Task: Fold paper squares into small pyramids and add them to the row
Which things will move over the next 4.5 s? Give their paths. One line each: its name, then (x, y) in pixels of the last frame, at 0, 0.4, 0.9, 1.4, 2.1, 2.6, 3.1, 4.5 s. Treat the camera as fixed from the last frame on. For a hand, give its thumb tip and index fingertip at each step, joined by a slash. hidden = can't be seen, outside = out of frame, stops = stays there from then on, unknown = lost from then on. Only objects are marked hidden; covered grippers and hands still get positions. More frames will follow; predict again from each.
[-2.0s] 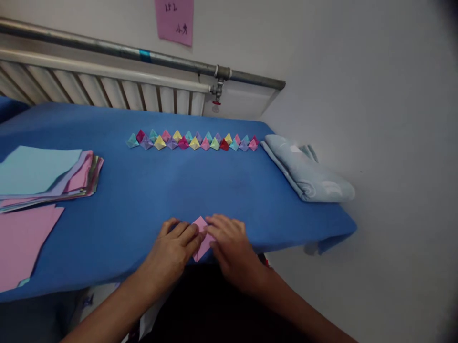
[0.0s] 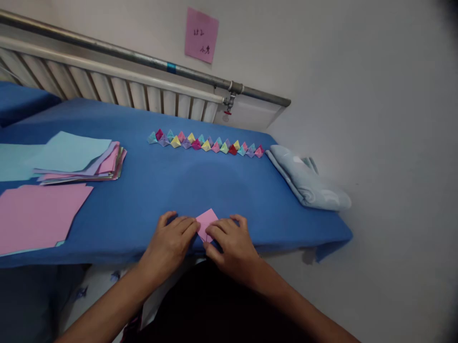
left hand: (188, 230)/(203, 225) (195, 228)/(201, 225) (198, 222)/(199, 224) (197, 218)/(195, 222) (197, 215)/(193, 219) (196, 214)/(193, 217) (196, 218)/(189, 220) (210, 242)/(210, 226)
right hand: (206, 241)/(205, 236) (211, 229)/(207, 232) (211, 228)/(208, 227) (209, 222)/(211, 227) (210, 220)/(212, 226) (208, 221)/(208, 225) (208, 220)/(208, 223) (214, 220)/(209, 210)

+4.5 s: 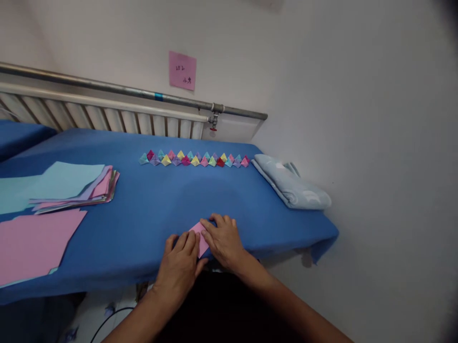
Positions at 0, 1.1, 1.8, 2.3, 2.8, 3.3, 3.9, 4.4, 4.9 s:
small folded pink paper: (200, 238) (200, 240) (208, 222) (205, 243) (207, 245) (206, 239) stops
left hand: (202, 253)/(202, 237) (193, 231)/(195, 227) (205, 225)/(202, 223) (196, 241)/(202, 245) (195, 251)/(204, 245) (197, 239)/(196, 244) (197, 236)/(193, 242) stops
right hand: (205, 231)/(200, 222) (228, 228)/(222, 224) (210, 224)/(208, 225) (213, 243)/(206, 241) (217, 251)/(211, 246) (217, 241)/(217, 245) (216, 238)/(219, 246) stops

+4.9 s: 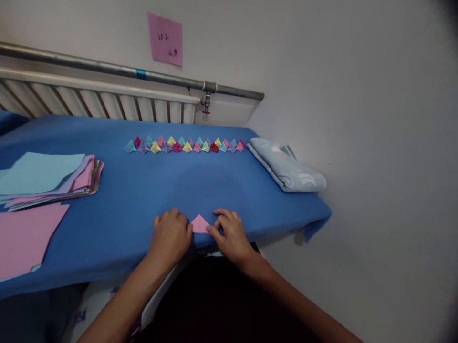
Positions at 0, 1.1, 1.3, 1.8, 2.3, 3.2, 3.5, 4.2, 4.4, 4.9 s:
left hand: (190, 222)/(185, 227) (194, 238)/(205, 230) (194, 238)/(206, 230) (194, 238)/(205, 231) (191, 236)/(204, 229) (184, 225)/(192, 219) (182, 225)/(185, 227) (182, 224)/(182, 229) (182, 229)/(189, 226) (194, 243)/(201, 231)
right hand: (209, 226)/(215, 232) (211, 225)/(215, 232) (213, 225)/(216, 232) (215, 226)/(215, 227) (206, 223)/(204, 225) stops

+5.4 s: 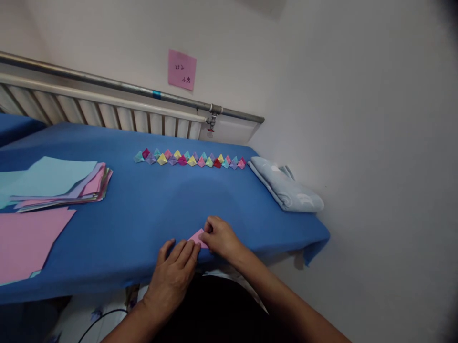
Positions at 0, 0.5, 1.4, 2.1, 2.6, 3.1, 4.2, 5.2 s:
small folded pink paper: (200, 239) (199, 241) (198, 237) (202, 240) (204, 248) (203, 237) (203, 263) (204, 267)
left hand: (192, 258)/(202, 244) (193, 259)/(201, 245) (185, 263)/(196, 244) (197, 259)/(204, 244) (195, 256)/(201, 248) (200, 242)/(203, 243) (202, 253)/(202, 256) (201, 256)/(200, 261)
right hand: (202, 235)/(206, 234) (206, 235)/(202, 234) (208, 266)/(195, 244) (223, 262)/(211, 245) (217, 256)/(207, 255) (215, 238)/(209, 228) (206, 257)/(201, 238) (206, 261)/(199, 245)

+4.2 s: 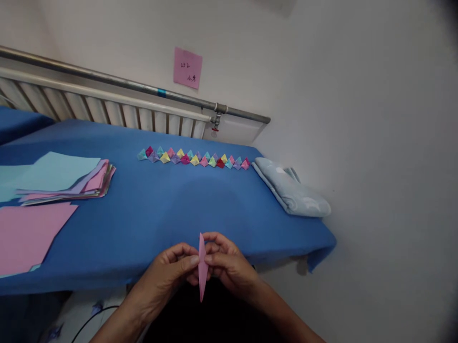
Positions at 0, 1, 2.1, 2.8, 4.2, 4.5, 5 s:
small folded pink paper: (203, 266) (203, 270) (191, 263) (189, 243) (195, 237) (193, 239) (185, 242)
left hand: (202, 255)/(202, 258) (200, 259)/(199, 263) (192, 256)/(196, 259) (189, 251)/(186, 261) (186, 240)/(193, 231) (183, 245)/(187, 234) (185, 239)/(178, 233)
right hand: (205, 259)/(201, 239) (206, 263)/(199, 246) (197, 253)/(194, 244) (189, 251)/(188, 244) (205, 232)/(196, 231) (204, 235)/(195, 235) (196, 243)/(193, 246)

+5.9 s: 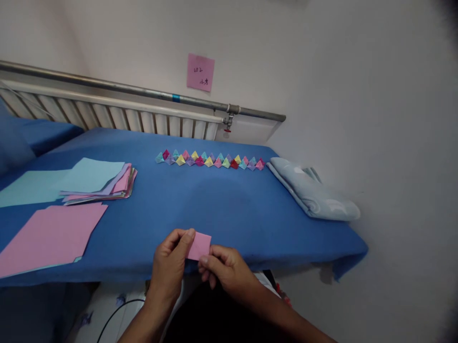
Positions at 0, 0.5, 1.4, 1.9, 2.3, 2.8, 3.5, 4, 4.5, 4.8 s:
small folded pink paper: (200, 247) (204, 247) (196, 248) (200, 258) (201, 257) (201, 258) (202, 262) (200, 262) (198, 253) (197, 251)
left hand: (194, 230)/(193, 244) (201, 244)/(204, 247) (195, 239)/(195, 244) (200, 247)/(195, 256) (196, 254)/(197, 254) (196, 255)/(195, 255) (203, 254)/(203, 262) (202, 252)/(196, 263) (201, 254)/(202, 258) (202, 252)/(200, 259)
right hand: (199, 258)/(200, 269) (205, 257)/(205, 269) (209, 254)/(208, 261) (207, 247)/(210, 251) (211, 257)/(208, 257) (208, 254)/(207, 258) (206, 251)/(209, 260) (204, 253)/(213, 266) (202, 252)/(211, 263) (199, 257)/(207, 264)

